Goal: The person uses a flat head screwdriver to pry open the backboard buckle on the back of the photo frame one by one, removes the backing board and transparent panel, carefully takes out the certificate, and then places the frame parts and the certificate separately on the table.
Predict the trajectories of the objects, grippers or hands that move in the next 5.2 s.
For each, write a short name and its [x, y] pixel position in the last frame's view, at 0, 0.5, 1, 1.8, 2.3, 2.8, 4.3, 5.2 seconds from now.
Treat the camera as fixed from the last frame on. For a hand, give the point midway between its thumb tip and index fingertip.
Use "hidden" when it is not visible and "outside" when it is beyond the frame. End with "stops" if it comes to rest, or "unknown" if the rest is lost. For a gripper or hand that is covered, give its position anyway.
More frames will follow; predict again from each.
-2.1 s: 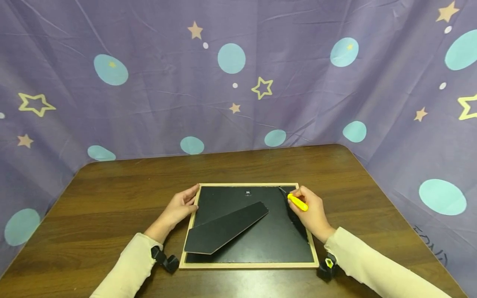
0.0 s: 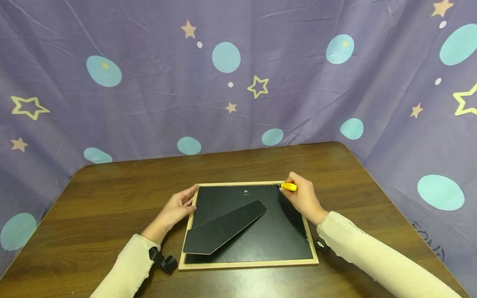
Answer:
yellow-handled screwdriver: [287, 186] [283, 178] [281, 174] [281, 172] [283, 175] [291, 185] [291, 189] [287, 176]
right hand: [280, 189] [276, 184] [274, 180] [274, 176] [275, 181] [283, 188] [281, 192] [278, 181]

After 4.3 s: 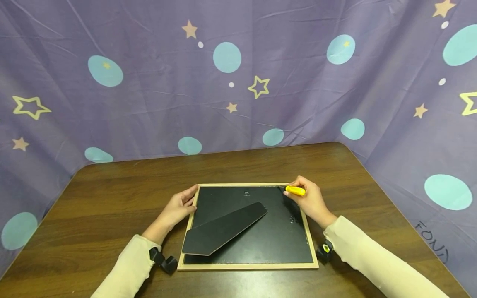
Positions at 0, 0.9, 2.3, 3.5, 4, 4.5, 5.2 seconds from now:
yellow-handled screwdriver: [291, 190] [287, 176] [291, 180] [285, 179] [283, 172] [282, 168] [281, 166]
right hand: [282, 192] [279, 181] [283, 185] [277, 184] [274, 177] [273, 173] [273, 171]

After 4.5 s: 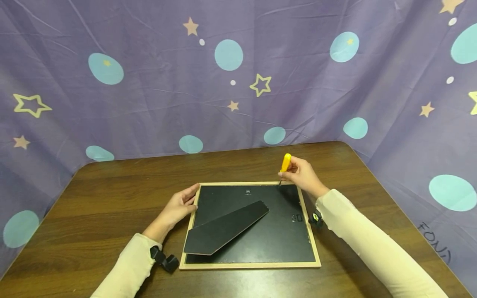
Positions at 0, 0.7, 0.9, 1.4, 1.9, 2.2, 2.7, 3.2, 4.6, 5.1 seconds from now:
yellow-handled screwdriver: [284, 167] [284, 166] [285, 166] [283, 166] [282, 166] [281, 164] [282, 163] [291, 164] [346, 199] [350, 204]
right hand: [275, 172] [275, 170] [275, 170] [276, 171] [275, 171] [276, 170] [275, 169] [279, 169] [336, 198] [341, 203]

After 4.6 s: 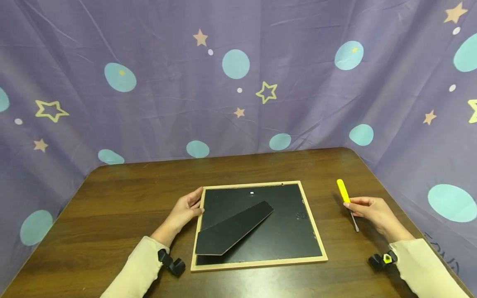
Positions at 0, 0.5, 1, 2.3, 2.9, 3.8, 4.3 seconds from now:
yellow-handled screwdriver: [347, 200] [352, 206] [350, 208] stops
wooden photo frame: [256, 223] [256, 223] [256, 223] [255, 225] [246, 231] [243, 237] [244, 238]
left hand: [198, 199] [198, 198] [198, 199] [196, 200] [187, 207] [182, 212] [183, 212]
right hand: [341, 203] [346, 209] [348, 210] [319, 204] [269, 211] [241, 215] [241, 222]

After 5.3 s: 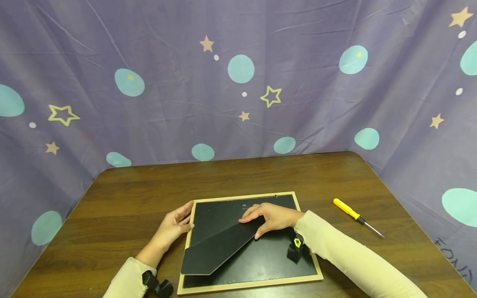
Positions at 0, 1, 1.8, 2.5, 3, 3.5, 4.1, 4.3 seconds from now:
black backing board with stand: [248, 238] [249, 237] [262, 231] stops
right hand: [241, 230] [242, 227] [256, 220] [258, 221] [287, 204] [315, 205] [310, 218] [309, 217]

